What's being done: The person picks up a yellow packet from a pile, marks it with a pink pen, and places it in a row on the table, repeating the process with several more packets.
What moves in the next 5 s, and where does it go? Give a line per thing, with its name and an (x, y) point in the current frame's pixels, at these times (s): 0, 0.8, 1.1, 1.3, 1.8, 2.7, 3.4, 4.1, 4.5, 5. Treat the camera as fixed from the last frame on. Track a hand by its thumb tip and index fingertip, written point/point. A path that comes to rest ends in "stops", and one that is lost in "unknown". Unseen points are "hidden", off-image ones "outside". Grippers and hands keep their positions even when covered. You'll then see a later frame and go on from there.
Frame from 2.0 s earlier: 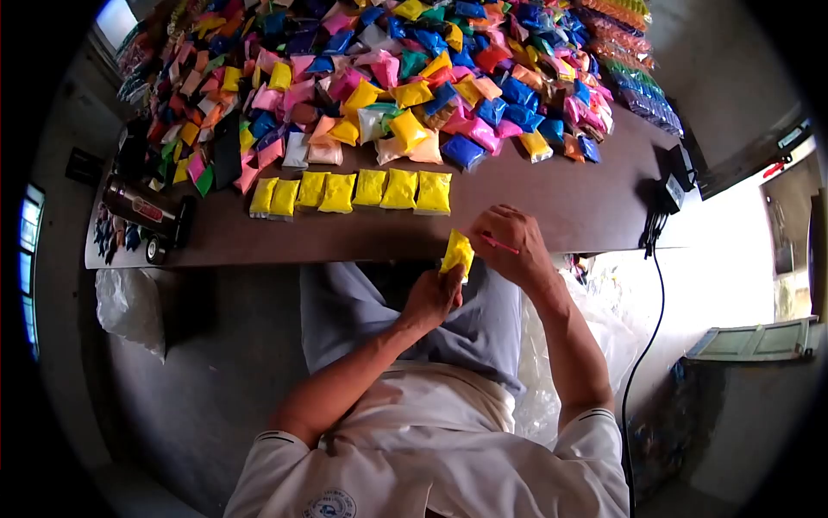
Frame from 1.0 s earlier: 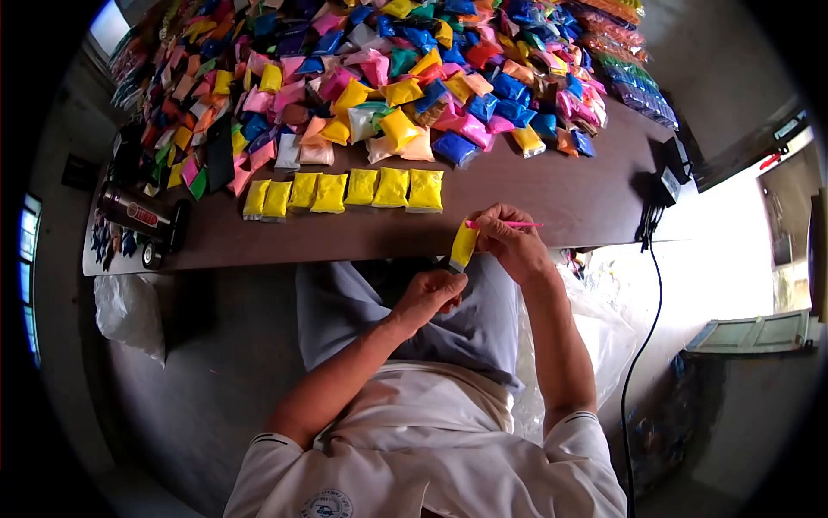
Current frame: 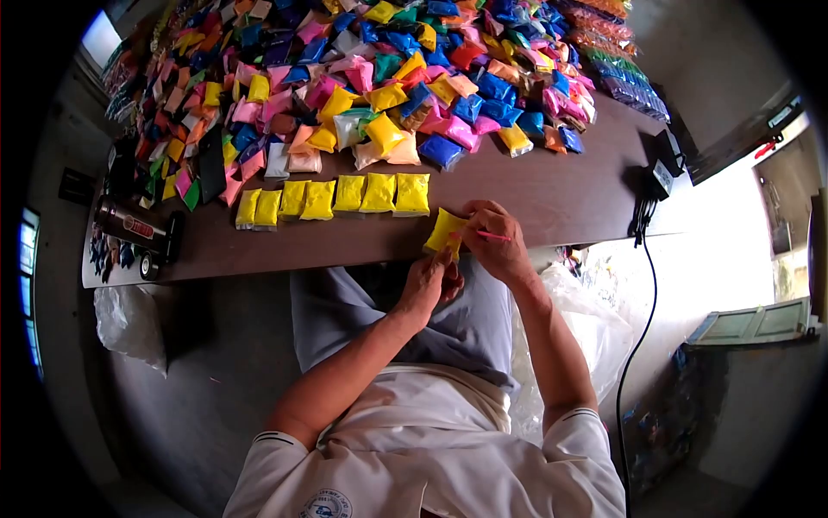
yellow packet: (445, 233) (441, 231) (444, 232) (439, 235) (446, 234) (445, 232) (463, 239) (456, 230) (448, 192) (447, 188)
pink pen: (489, 236) (474, 230) (476, 212) (473, 234) (499, 227) (468, 247) (480, 246) (493, 245) (469, 200) (465, 211)
left hand: (447, 248)/(450, 276) (447, 246)/(450, 275) (447, 245)/(449, 274) (447, 250)/(449, 279) (446, 249)/(445, 278) (452, 250)/(452, 278) (445, 253)/(452, 283) (444, 253)/(444, 283) (419, 270)/(422, 294) (393, 284)/(394, 300)
right hand: (463, 233)/(470, 230) (452, 225)/(459, 224) (458, 211)/(465, 210) (451, 232)/(456, 231) (471, 220)/(473, 219) (446, 231)/(468, 228) (480, 235)/(473, 239) (466, 230)/(469, 230) (456, 192)/(464, 191) (455, 189)/(465, 180)

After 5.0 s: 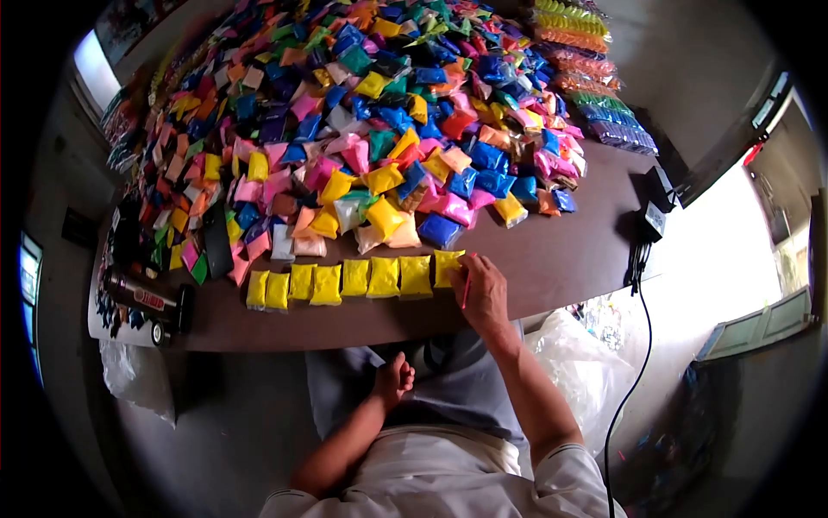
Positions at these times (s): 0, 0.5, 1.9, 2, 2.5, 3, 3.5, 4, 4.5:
yellow packet: hidden hidden (500, 154) (507, 167) (485, 317) (469, 355) (470, 359) (470, 379) (471, 385)
pink pen: (466, 291) (517, 206) hidden hidden (532, 322) (500, 357) (503, 373) (506, 388) hidden
left hand: (401, 354)/(404, 369) (401, 349)/(402, 365) (400, 345)/(399, 360) (401, 348)/(401, 363) (434, 351)/(442, 370) (468, 370)/(468, 383) (471, 376)/(471, 393) (469, 393)/(468, 411) (465, 401)/(466, 415)
right hand: (455, 271)/(464, 262) (506, 183)/(506, 182) (511, 157)/(506, 159) (525, 167)/(515, 169) (507, 309)/(496, 318) (477, 351)/(469, 348) (489, 349)/(476, 348) (486, 374)/(476, 369) (496, 379)/(478, 371)

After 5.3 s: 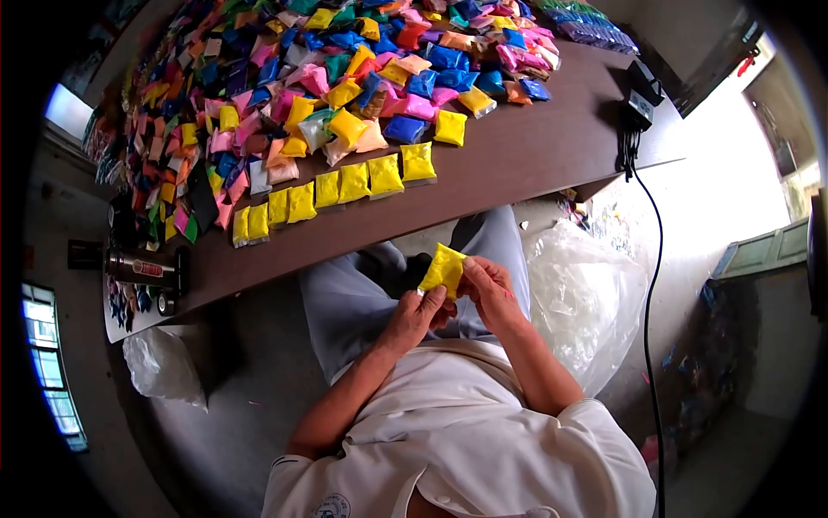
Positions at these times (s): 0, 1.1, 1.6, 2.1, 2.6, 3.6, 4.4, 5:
right hand: (467, 266)/(457, 275) (449, 270)/(444, 277) (455, 264)/(446, 272) (464, 261)/(449, 272) (447, 267)/(442, 276) (448, 274)/(438, 280) (434, 273)/(434, 281) (447, 271)/(440, 275)

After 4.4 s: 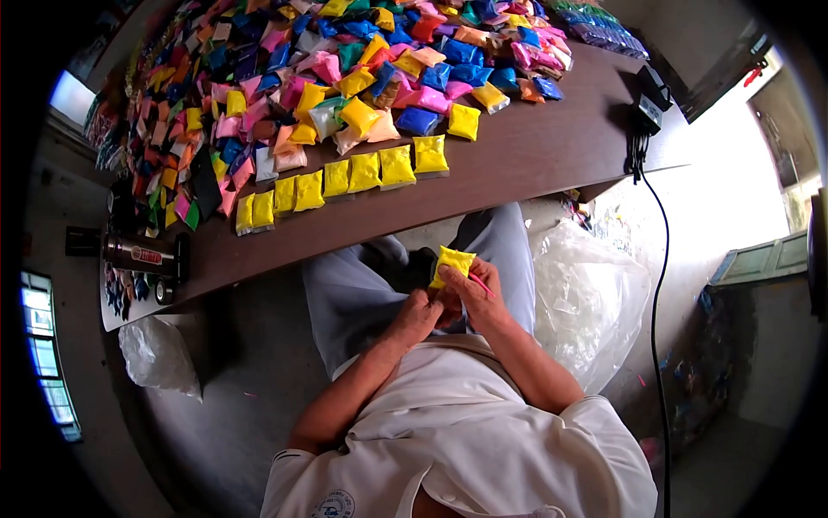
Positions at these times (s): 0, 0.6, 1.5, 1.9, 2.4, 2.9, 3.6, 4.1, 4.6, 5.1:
left hand: (450, 286)/(453, 310) (447, 287)/(453, 308) (433, 279)/(442, 305) (437, 285)/(448, 312) (451, 295)/(455, 313) stops
right hand: (446, 267)/(445, 275) (458, 265)/(450, 269) (475, 261)/(447, 260) (454, 275)/(452, 265) (447, 276)/(450, 277) (461, 272)/(456, 276) stops

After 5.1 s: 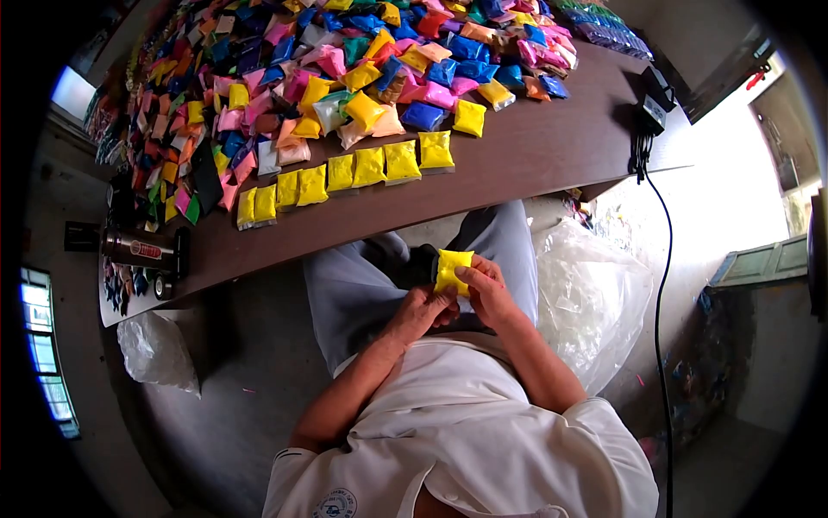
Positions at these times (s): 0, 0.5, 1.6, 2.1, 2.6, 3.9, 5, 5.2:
yellow packet: (453, 271) (452, 268) (453, 276) (485, 155) (471, 150) stops
pink pen: hidden hidden (485, 277) (513, 170) (495, 160) (407, 165) (304, 200) (337, 174)
left hand: (453, 289)/(454, 307) (450, 288)/(453, 307) (446, 288)/(452, 313) (433, 280)/(440, 302) (428, 279)/(435, 299) (419, 275)/(421, 295) (407, 277)/(411, 295) (404, 278)/(407, 295)
right hand: (461, 264)/(453, 269) (479, 260)/(456, 261) (459, 272)/(463, 273) (491, 149)/(501, 149) (480, 145)/(493, 142) (389, 154)/(399, 140) (290, 196)/(286, 175) (325, 155)/(324, 140)

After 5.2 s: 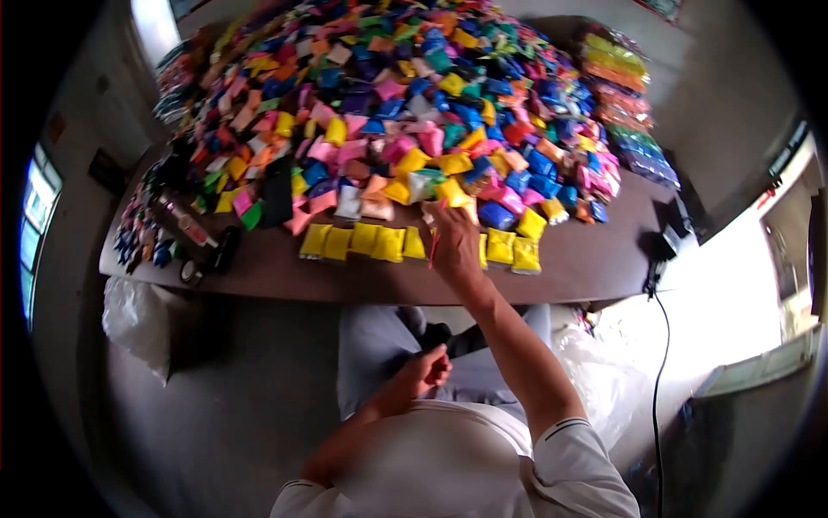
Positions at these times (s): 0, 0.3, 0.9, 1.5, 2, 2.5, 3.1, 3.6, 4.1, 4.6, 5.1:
yellow packet: (530, 224) (527, 226) (561, 258) (483, 360) (472, 348) (474, 351) (473, 354) (473, 354) (470, 348) (473, 352) (475, 357)
pink pen: (433, 246) hidden hidden hidden hidden (507, 356) (506, 356) stops
left hand: (442, 348)/(442, 363) (445, 346)/(445, 361) (449, 346)/(445, 360) (470, 359)/(470, 374) (466, 353)/(466, 367) (478, 366)/(472, 379) (478, 367)/(472, 381) (477, 368)/(471, 381) (471, 361)/(470, 375) (474, 366)/(470, 380) (478, 371)/(472, 383)
right hand: (427, 226)/(432, 214) (534, 211)/(547, 207) (586, 258)/(569, 252) (500, 347)/(490, 349) (491, 347)/(482, 348) (488, 347)/(481, 350) (490, 346)/(480, 352) (485, 345)/(479, 346) stops

